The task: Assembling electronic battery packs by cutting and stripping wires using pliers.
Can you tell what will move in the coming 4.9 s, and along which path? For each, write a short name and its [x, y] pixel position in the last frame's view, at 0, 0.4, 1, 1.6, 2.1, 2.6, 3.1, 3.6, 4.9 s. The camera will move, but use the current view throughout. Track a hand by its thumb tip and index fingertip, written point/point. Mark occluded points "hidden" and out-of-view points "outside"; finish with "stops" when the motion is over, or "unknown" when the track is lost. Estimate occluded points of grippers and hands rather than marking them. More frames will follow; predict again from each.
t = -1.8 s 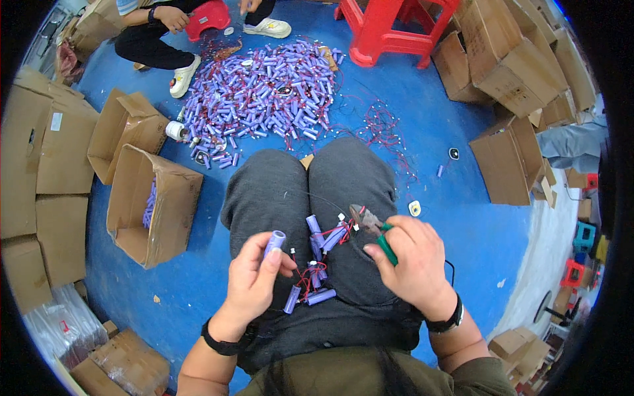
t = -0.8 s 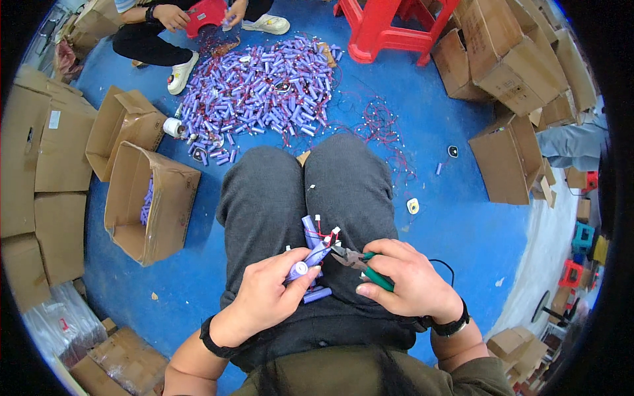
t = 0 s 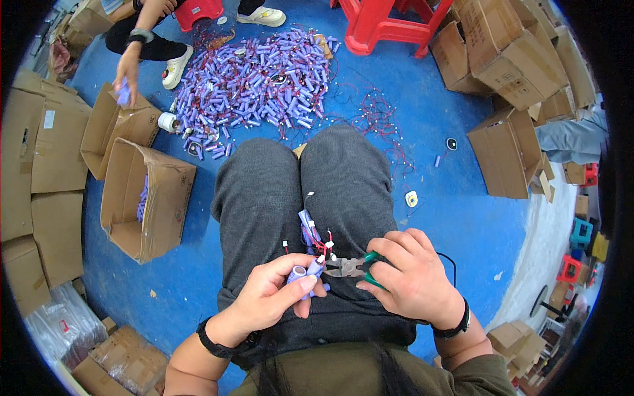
green-handled cutting pliers: [359, 268] [357, 270] [358, 304] [358, 279] [362, 273] [366, 267] [376, 247] [442, 207] [365, 271]
purple cylindrical battery: [296, 276] [295, 284] [288, 301] [288, 278] [293, 279] [294, 280] hidden hidden hidden
purple cylindrical battery: [314, 270] [315, 274] [312, 302] [298, 258] [307, 262] [319, 271] [316, 254] hidden hidden
purple cylindrical battery: hidden hidden hidden hidden hidden hidden hidden [311, 241] [327, 271]
left hand: [311, 281]/[320, 265] [322, 291]/[324, 271] [310, 308]/[320, 283] [289, 250]/[301, 234] [294, 250]/[305, 244] [317, 280]/[324, 260] [316, 266]/[312, 241] [301, 253]/[311, 239] [310, 279]/[333, 254]
right hand: [367, 289]/[378, 273] [365, 290]/[379, 279] [371, 324]/[364, 325] [364, 308]/[377, 289] [365, 297]/[382, 283] [365, 287]/[384, 277] [372, 266]/[393, 261] [424, 230]/[441, 222] [370, 299]/[383, 280]

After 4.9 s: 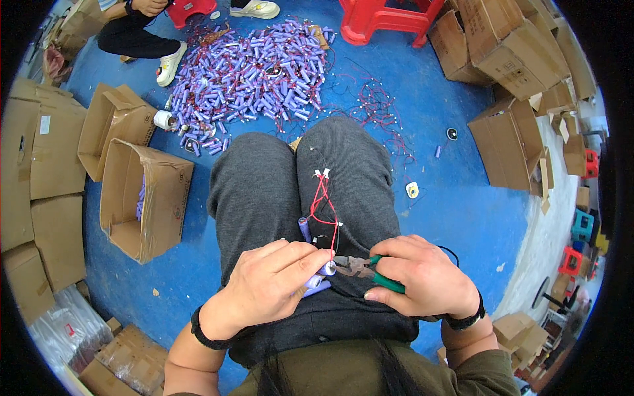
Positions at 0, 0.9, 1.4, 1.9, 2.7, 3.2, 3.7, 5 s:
green-handled cutting pliers: [365, 268] [403, 212] [366, 259] [359, 270] [359, 245] [372, 243] [436, 197] [375, 243]
purple cylindrical battery: hidden hidden [278, 265] [282, 274] [294, 275] [125, 208] hidden hidden
purple cylindrical battery: hidden [304, 256] [273, 233] [282, 241] [305, 257] [124, 200] hidden hidden
purple cylindrical battery: [325, 269] [313, 248] [300, 238] [312, 251] [319, 245] [122, 192] hidden hidden
purple cylindrical battery: [305, 230] [305, 230] [305, 230] [305, 230] [305, 230] [305, 230] [305, 230] [336, 241]
left hand: [308, 278]/[331, 252] [316, 253]/[312, 242] [282, 224]/[298, 215] [290, 236]/[309, 227] [324, 259]/[318, 244] [110, 193]/[116, 186] [242, 245]/[240, 218] [344, 249]/[342, 223]
right hand: [371, 298]/[383, 278] [389, 237]/[405, 237] [366, 290]/[386, 274] [354, 302]/[377, 284] [368, 262]/[386, 258] [373, 262]/[387, 252] [436, 222]/[449, 213] [377, 271]/[392, 255]

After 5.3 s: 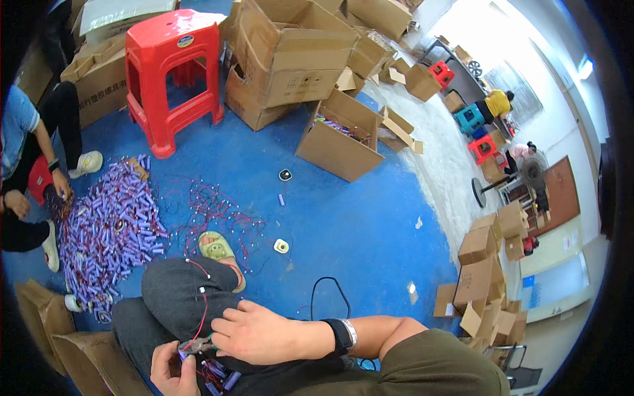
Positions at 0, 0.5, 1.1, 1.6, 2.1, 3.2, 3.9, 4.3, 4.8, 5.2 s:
green-handled cutting pliers: [205, 346] [236, 353] [213, 332] [213, 344] [213, 343] [213, 344] [198, 315] [185, 315] [193, 334] [202, 352]
purple cylindrical battery: [185, 351] [201, 371] [160, 348] [167, 349] [166, 350] [185, 362] [165, 330] [152, 332] [153, 352] [165, 364]
left hand: [183, 355]/[175, 339] [207, 375]/[205, 357] [159, 345]/[157, 330] [161, 346]/[164, 331] [158, 344]/[162, 332] [195, 358]/[182, 343] [171, 330]/[172, 343] [164, 339]/[162, 346] [170, 352]/[149, 337] [176, 362]/[157, 349]
right hand: [224, 353]/[231, 341] [248, 371]/[265, 360] [232, 355]/[233, 335] [230, 363]/[230, 343] [231, 361]/[230, 342] [226, 354]/[228, 341] [218, 321]/[218, 321] [202, 326]/[208, 323] [205, 350]/[214, 338] [217, 364]/[238, 364]

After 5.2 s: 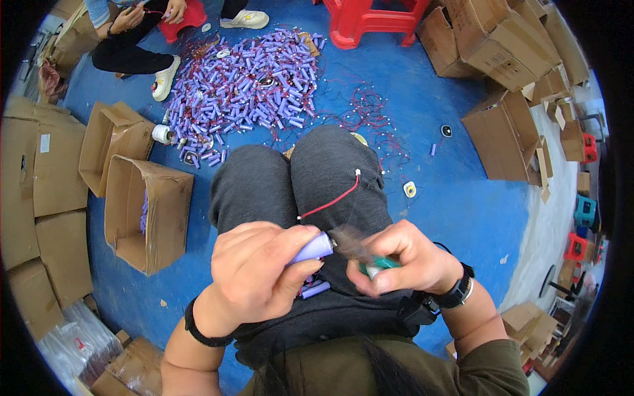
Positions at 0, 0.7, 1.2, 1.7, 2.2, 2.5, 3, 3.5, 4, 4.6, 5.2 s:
green-handled cutting pliers: [363, 253] [371, 224] [343, 235] [352, 210] [438, 163] [429, 167] [413, 166] [375, 218] [341, 235] [337, 257] [382, 190]
purple cylindrical battery: [311, 249] [269, 237] [285, 240] [301, 223] [163, 211] hidden hidden hidden hidden hidden hidden
purple cylindrical battery: [287, 294] [287, 294] [287, 294] [287, 294] [287, 294] [287, 294] [288, 288] [272, 251] [293, 240] [292, 264] [269, 223]
left hand: [314, 251]/[304, 224] [275, 251]/[273, 220] [291, 256]/[289, 222] [293, 229]/[300, 222] [154, 206]/[160, 202] [116, 215]/[121, 215] [289, 293]/[281, 278] [276, 258]/[273, 229] [305, 248]/[299, 219] [278, 252]/[307, 250] [278, 231]/[266, 202]
right hand: [390, 278]/[388, 285] [372, 250]/[392, 225] [344, 269]/[368, 244] [353, 230]/[380, 228] [448, 169]/[433, 161] [429, 172]/[422, 176] [408, 180]/[409, 185] [370, 258]/[380, 232] [350, 272]/[363, 251] [358, 276]/[373, 262] [380, 218]/[396, 213]

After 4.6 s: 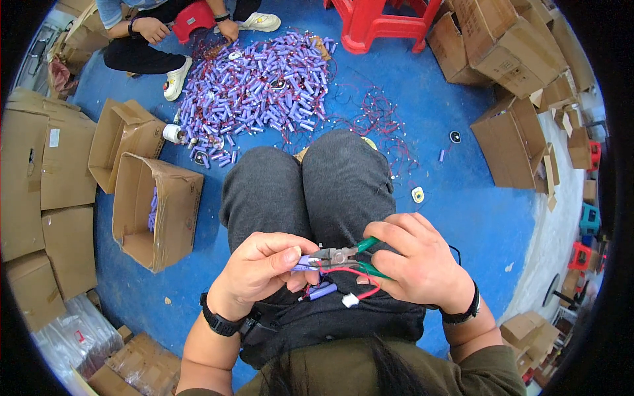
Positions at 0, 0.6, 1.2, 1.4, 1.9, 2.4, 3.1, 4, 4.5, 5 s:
green-handled cutting pliers: [347, 258] [393, 194] [347, 245] [350, 248] [352, 249] [356, 238] [385, 219] [350, 228] [357, 229] [430, 135]
purple cylindrical battery: [304, 263] [282, 222] [295, 226] [299, 230] [304, 226] [317, 237] [307, 219] [298, 218] [295, 220] [223, 182]
left hand: [290, 251]/[319, 250] [291, 231]/[280, 201] [289, 227]/[282, 200] [294, 229]/[288, 205] [304, 224]/[296, 201] [320, 241]/[306, 205] [315, 229]/[306, 230] [272, 213]/[287, 200] [280, 225]/[284, 212] [209, 189]/[208, 185]
right hand: [366, 278]/[382, 264] [390, 221]/[406, 217] [361, 278]/[374, 259] [371, 270]/[382, 254] [377, 267]/[386, 253] [366, 268]/[386, 249] [391, 232]/[411, 235] [357, 261]/[377, 243] [363, 246]/[385, 243] [416, 160]/[435, 159]

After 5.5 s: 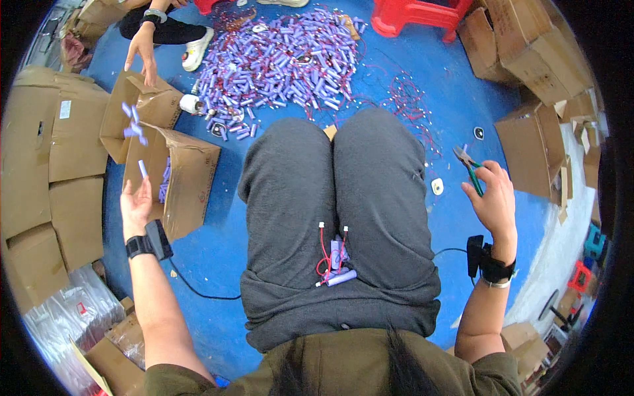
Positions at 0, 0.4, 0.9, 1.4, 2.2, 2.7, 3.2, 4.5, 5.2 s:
green-handled cutting pliers: [471, 168] [457, 167] [436, 173] [440, 199] [346, 191] [406, 164] [416, 198] [437, 210] [388, 230]
purple cylindrical battery: hidden hidden hidden [347, 240] [372, 226] [385, 218] [354, 210] [331, 184] [345, 204]
left hand: [130, 177]/[140, 174] [344, 282]/[342, 254] [321, 263]/[328, 257] [334, 258]/[343, 246] [333, 230]/[328, 190] [377, 226]/[369, 190] [344, 213]/[352, 172] [321, 179]/[322, 150] [336, 193]/[334, 181]
right hand: [467, 187]/[478, 177] [452, 191]/[461, 179] [434, 202]/[445, 187] [424, 248]/[432, 212] [348, 246]/[355, 217] [390, 209]/[377, 197] [403, 234]/[422, 212] [428, 236]/[448, 223] [397, 257]/[416, 244]

